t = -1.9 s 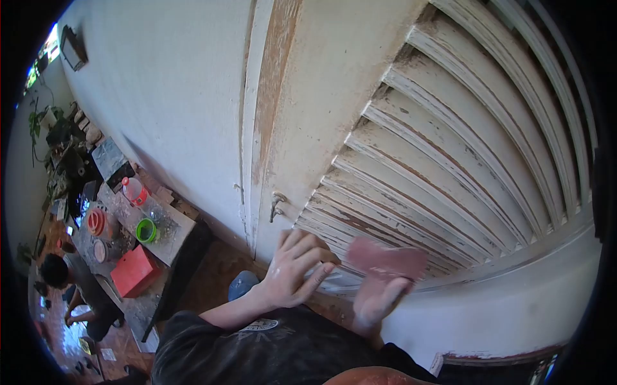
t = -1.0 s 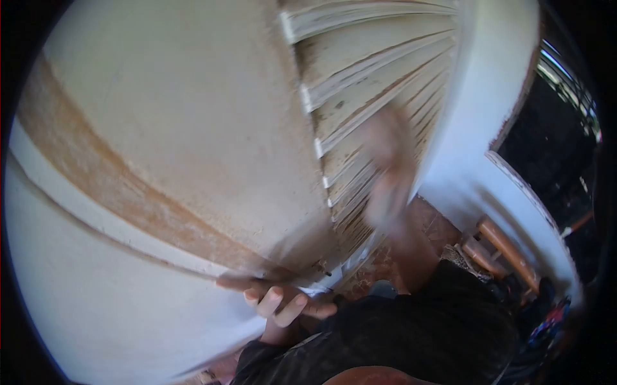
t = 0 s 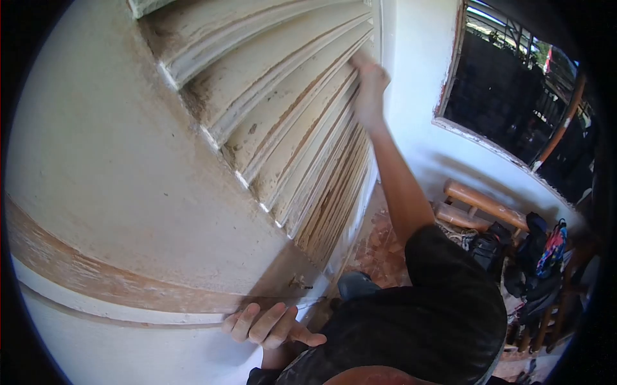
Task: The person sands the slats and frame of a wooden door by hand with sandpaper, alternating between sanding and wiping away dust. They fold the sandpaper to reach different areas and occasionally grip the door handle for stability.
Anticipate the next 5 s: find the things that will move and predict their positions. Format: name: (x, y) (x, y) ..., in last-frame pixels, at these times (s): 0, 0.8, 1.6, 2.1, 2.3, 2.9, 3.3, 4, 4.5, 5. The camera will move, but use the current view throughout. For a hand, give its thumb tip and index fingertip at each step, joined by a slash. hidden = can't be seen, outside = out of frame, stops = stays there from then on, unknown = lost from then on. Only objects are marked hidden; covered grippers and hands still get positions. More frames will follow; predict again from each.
reddish-brown sandpaper with pale backing: (362, 61) (376, 47) (297, 152) (296, 164) (302, 147) (366, 222) (397, 208) (425, 153) (421, 152) (423, 161)
left hand: (327, 344)/(290, 312) (331, 338)/(296, 305) (322, 344)/(282, 320) (331, 333)/(292, 308) (331, 331)/(291, 308) (322, 321)/(298, 303) (338, 222)/(292, 184) (342, 183)/(299, 165) (364, 181)/(318, 161) (369, 207)/(337, 209)
right hand: (360, 77)/(340, 67) (382, 66)/(361, 57) (278, 209)/(264, 172) (275, 221)/(262, 190) (271, 215)/(260, 184) (403, 223)/(379, 213) (435, 201)/(409, 195) (449, 137)/(431, 137) (442, 133)/(425, 142) (441, 141)/(427, 150)

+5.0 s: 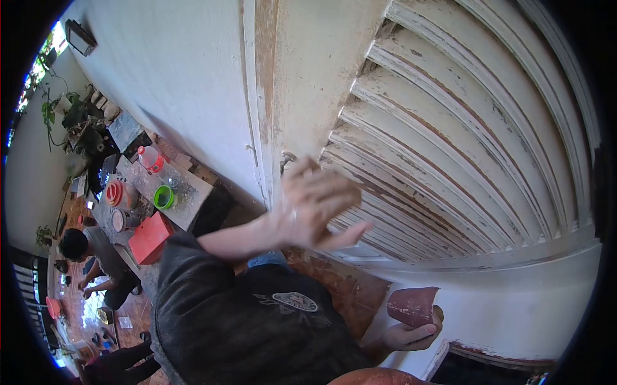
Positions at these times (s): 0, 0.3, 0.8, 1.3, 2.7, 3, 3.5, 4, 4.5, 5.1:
reddish-brown sandpaper with pale backing: (413, 306) (390, 298) (376, 272) (428, 256) hidden hidden (401, 182) (406, 190) (364, 154) (400, 175)
left hand: (367, 225)/(365, 185) (386, 299)/(400, 265) (368, 274)/(359, 264) (302, 182)/(290, 171) unknown
right hand: (434, 327)/(424, 312) (415, 311)/(404, 301) (387, 282)/(390, 273) (424, 264)/(432, 251) unknown

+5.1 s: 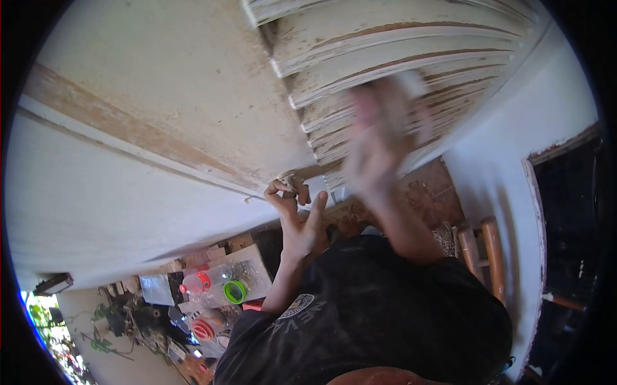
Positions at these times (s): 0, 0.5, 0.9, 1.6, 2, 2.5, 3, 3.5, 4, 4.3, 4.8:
reddish-brown sandpaper with pale backing: (393, 94) (337, 122) (391, 102) (350, 128) (347, 126) (412, 111) (494, 127) (490, 115) (484, 117) (479, 118) (474, 122)
left hand: (321, 196)/(292, 185) (324, 201)/(292, 187) (321, 199)/(291, 187) (321, 200)/(291, 185) (323, 201)/(290, 185) (314, 194)/(288, 184) (280, 187)/(280, 186) (335, 182)/(310, 179) (406, 148)/(346, 116) (401, 144)/(337, 121) (381, 161)/(348, 144)
right hand: (357, 123)/(345, 108) (340, 169)/(329, 146) (361, 137)/(357, 124) (332, 150)/(328, 133) (337, 148)/(333, 147) (396, 122)/(391, 109) (495, 136)/(495, 127) (503, 127)/(494, 113) (500, 125)/(488, 111) (498, 125)/(483, 113) (496, 130)/(483, 117)

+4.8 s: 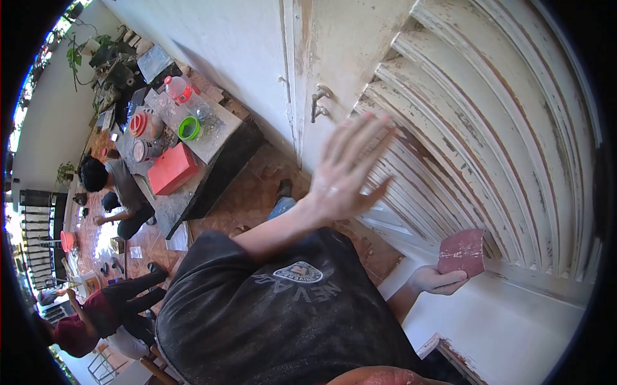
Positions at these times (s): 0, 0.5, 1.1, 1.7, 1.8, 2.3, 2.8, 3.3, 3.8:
reddish-brown sandpaper with pale backing: (461, 253) (464, 261) (462, 259) (411, 184) (384, 151) (357, 126) (328, 138) (364, 134) (371, 135)
left hand: (385, 169)/(388, 120) (389, 164)/(391, 111) (329, 149)/(328, 146) (321, 109)/(319, 107) (322, 110)/(320, 107) (321, 113)/(321, 108) (320, 114)/(321, 107) (320, 115)/(321, 110) (322, 115)/(322, 113)
right hand: (465, 278)/(469, 260) (466, 287)/(471, 265) (465, 283)/(470, 264) (394, 175)/(404, 156) (366, 149)/(375, 129) (344, 131)/(361, 114) (320, 151)/(329, 136) (347, 143)/(364, 128) (354, 135)/(368, 118)

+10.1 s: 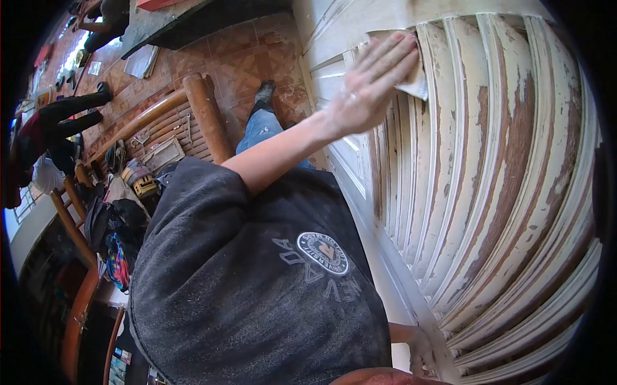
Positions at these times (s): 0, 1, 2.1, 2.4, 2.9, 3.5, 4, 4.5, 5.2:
reddish-brown sandpaper with pale backing: hidden (408, 167) (394, 132) (396, 140) (394, 116) (357, 70) (318, 118) (365, 154) (382, 230)

